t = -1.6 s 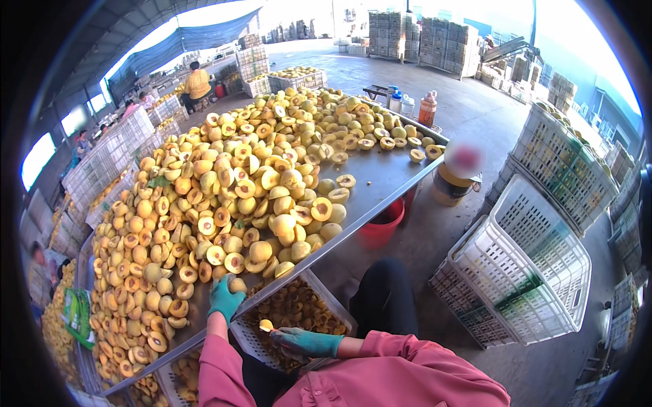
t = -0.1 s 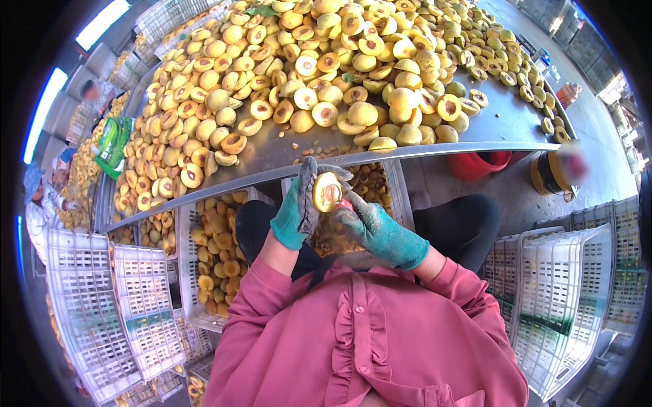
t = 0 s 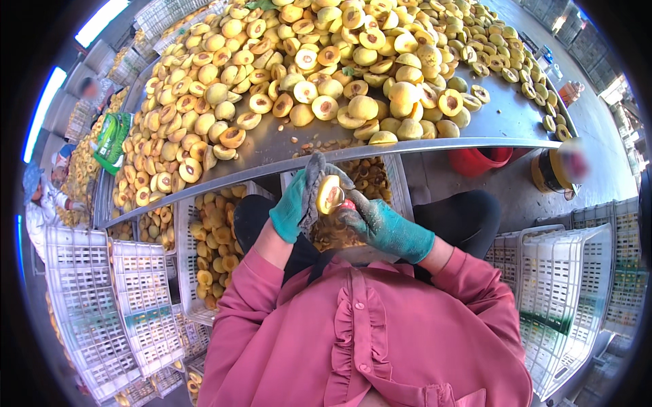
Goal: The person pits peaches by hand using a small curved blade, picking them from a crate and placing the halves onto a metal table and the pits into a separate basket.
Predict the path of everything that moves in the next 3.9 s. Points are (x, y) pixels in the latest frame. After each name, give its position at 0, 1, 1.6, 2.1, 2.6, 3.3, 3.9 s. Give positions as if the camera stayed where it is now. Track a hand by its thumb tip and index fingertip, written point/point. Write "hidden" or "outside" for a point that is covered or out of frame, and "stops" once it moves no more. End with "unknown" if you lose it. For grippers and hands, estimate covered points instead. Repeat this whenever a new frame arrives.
red-handled curved pitting blade: (345, 205) (326, 214) (346, 204) (348, 182) (348, 192) stops
pair of yellow peach halves: (302, 115) (302, 115) (303, 113) (287, 126) (326, 167) (328, 182) (333, 179)
left hand: (311, 153)/(344, 177) (309, 155)/(326, 190) (305, 122)/(296, 102) (276, 119)/(284, 116) (306, 161)/(330, 153) (322, 185)/(331, 161) (324, 190)/(329, 159)
right hand: (345, 215)/(344, 199) (337, 240)/(328, 231) (347, 210)/(340, 221) (344, 183)/(333, 204) (347, 206)/(336, 204) (345, 208)/(336, 202) (353, 207)/(338, 205)

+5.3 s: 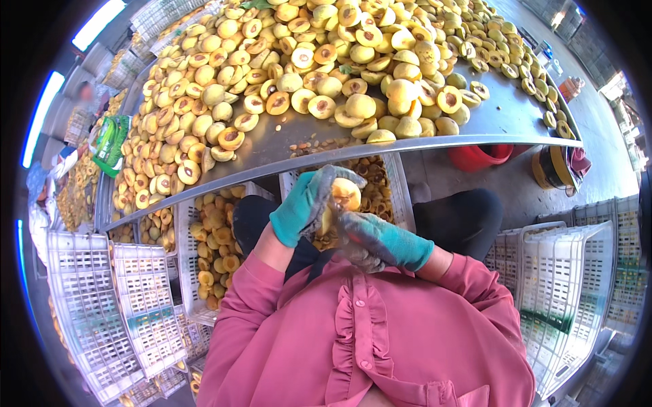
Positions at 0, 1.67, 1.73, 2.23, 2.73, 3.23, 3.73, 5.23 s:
red-handled curved pitting blade: (338, 210) (340, 209) (343, 209) (321, 182) (332, 185) (328, 191) (327, 226) (309, 184)
yellow peach half: hidden (251, 120) (249, 115) (298, 152) (318, 169) (329, 172) (328, 207) hidden
left hand: (329, 171)/(358, 183) (261, 126)/(255, 113) (251, 120)/(246, 110) (261, 137)/(304, 136) (294, 157)/(322, 148) (313, 163)/(331, 160) (315, 167)/(338, 191) (261, 150)/(290, 141)
right hand: (345, 219)/(345, 246) (338, 222)/(331, 215) (337, 229)/(331, 213) (319, 197)/(310, 191) (327, 196)/(318, 184) (327, 227)/(314, 208) (324, 238)/(330, 259) (309, 212)/(305, 201)

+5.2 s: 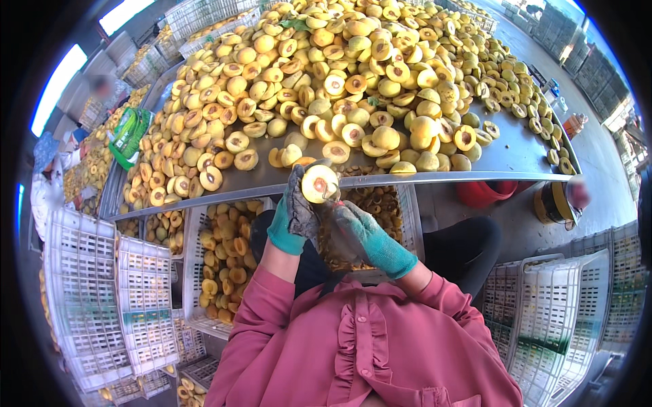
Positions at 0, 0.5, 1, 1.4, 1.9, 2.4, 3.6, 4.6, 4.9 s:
red-handled curved pitting blade: (337, 205) (349, 223) (335, 235) (357, 231) (349, 231) (345, 211) (333, 242) (358, 243) (356, 225)
pale yellow peach half: (320, 184) (337, 209) (335, 218) (264, 204) hidden hidden hidden hidden hidden
orange peach half: (304, 163) (304, 163) (304, 163) (304, 163) (317, 165) (336, 198) (327, 206) hidden hidden
left hand: (295, 166)/(322, 162) (330, 186)/(351, 186) (322, 180)/(341, 207) (259, 189)/(268, 188) (318, 160)/(305, 149) (301, 168)/(327, 177) (303, 178)/(331, 184) (256, 283)/(251, 277) (235, 197)/(234, 192)
right hand: (336, 231)/(331, 221) (346, 245)/(339, 228) (346, 247)/(340, 256) (361, 233)/(354, 250) (356, 248)/(349, 248) (344, 224)/(338, 216) (344, 246)/(344, 264) (356, 244)/(359, 258) (361, 218)/(353, 237)

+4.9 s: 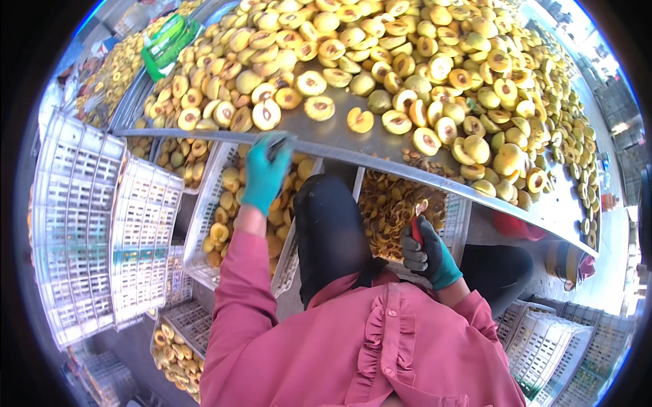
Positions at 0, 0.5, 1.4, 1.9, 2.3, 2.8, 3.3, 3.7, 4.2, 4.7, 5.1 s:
red-handled curved pitting blade: (417, 223) (415, 215) (423, 234) (405, 229) (394, 229) (414, 229) (412, 222) (412, 231) (424, 200) (427, 215) (429, 217)
small split peach half: (360, 120) (373, 123) hidden hidden hidden hidden hidden hidden hidden hidden hidden
pale yellow peach half: hidden hidden hidden hidden hidden hidden hidden hidden (414, 153) (431, 198) (448, 201)
left hand: (291, 146)/(290, 139) (373, 123)/(371, 108) (280, 249)/(273, 236) (274, 218)/(262, 212) (277, 228)/(271, 228) (287, 208)/(274, 198) (363, 114)/(363, 105) (410, 108)/(411, 88) (386, 115)/(420, 131) (413, 162)/(441, 176) (447, 176)/(447, 183)
right hand: (424, 217)/(409, 233) (420, 213)/(407, 232) (431, 227)/(416, 243) (410, 219)/(399, 237) (400, 221)/(390, 237) (419, 221)/(409, 235) (420, 220)/(408, 238) (415, 230)/(404, 240) (421, 213)/(411, 212) (426, 220)/(407, 224) (429, 233)/(411, 236)

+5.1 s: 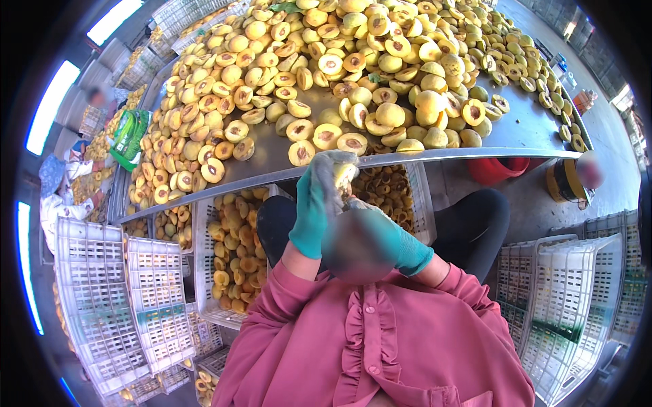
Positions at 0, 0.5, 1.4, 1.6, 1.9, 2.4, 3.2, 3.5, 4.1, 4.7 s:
red-handled curved pitting blade: (347, 197) (347, 232) (351, 212) (336, 195) (330, 202) (336, 210) (339, 226) (351, 214) (353, 202) (349, 187)
yellow peach half: (302, 153) (302, 153) (302, 143) (310, 158) (316, 178) (327, 177) (304, 198) hidden hidden hidden
pale yellow peach half: (344, 176) (350, 201) hidden hidden hidden hidden hidden hidden hidden hidden
yellow peach half: (300, 129) (300, 129) (300, 129) (300, 129) (300, 129) (300, 129) (300, 129) (300, 129) (294, 132) (335, 155)
left hand: (319, 157)/(346, 161) (338, 166)/(361, 190) (308, 142)/(303, 132) (304, 157)/(304, 141) (291, 162)/(318, 156) (313, 164)/(328, 157) (292, 177)/(316, 176) (253, 180)/(253, 171) (286, 134)/(292, 127) (339, 161)/(336, 140)
right hand: (351, 212)/(341, 221) (352, 231)/(356, 258) (360, 212)/(357, 239) (341, 202)/(340, 220) (330, 198)/(323, 217) (354, 201)/(333, 231) (343, 222)/(334, 239) (359, 205)/(351, 231) (357, 216)/(345, 218) (352, 193)/(342, 196)

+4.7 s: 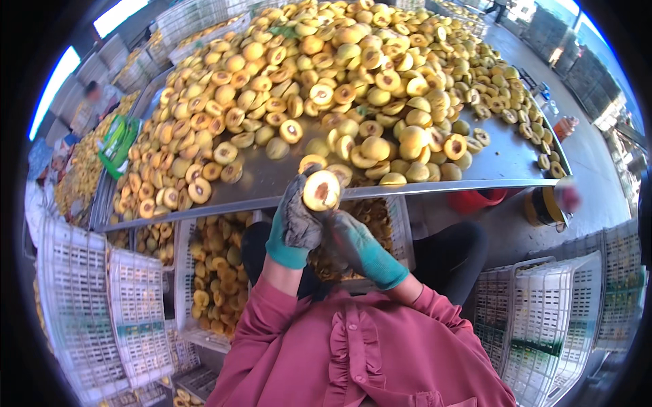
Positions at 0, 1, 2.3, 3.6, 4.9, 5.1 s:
red-handled curved pitting blade: (332, 219) (329, 226) (346, 247) (333, 238) (359, 217) (355, 217)
yellow peach half: (322, 190) (326, 206) (247, 233) hidden hidden hidden
yellow peach half: (339, 175) (339, 175) (339, 175) (330, 203) hidden hidden
yellow peach half: (313, 165) (313, 165) (313, 165) (313, 165) (331, 181) (330, 193)
left hand: (324, 194)/(322, 173) (306, 194)/(328, 183) (238, 217)/(246, 214) (310, 189)/(326, 189) (333, 175)/(336, 166) (323, 188)/(328, 179)
right hand: (335, 225)/(325, 228) (329, 241)/(318, 233) (350, 243)/(341, 266) (335, 234)/(327, 256) (365, 229)/(356, 243) (357, 225)/(351, 237)

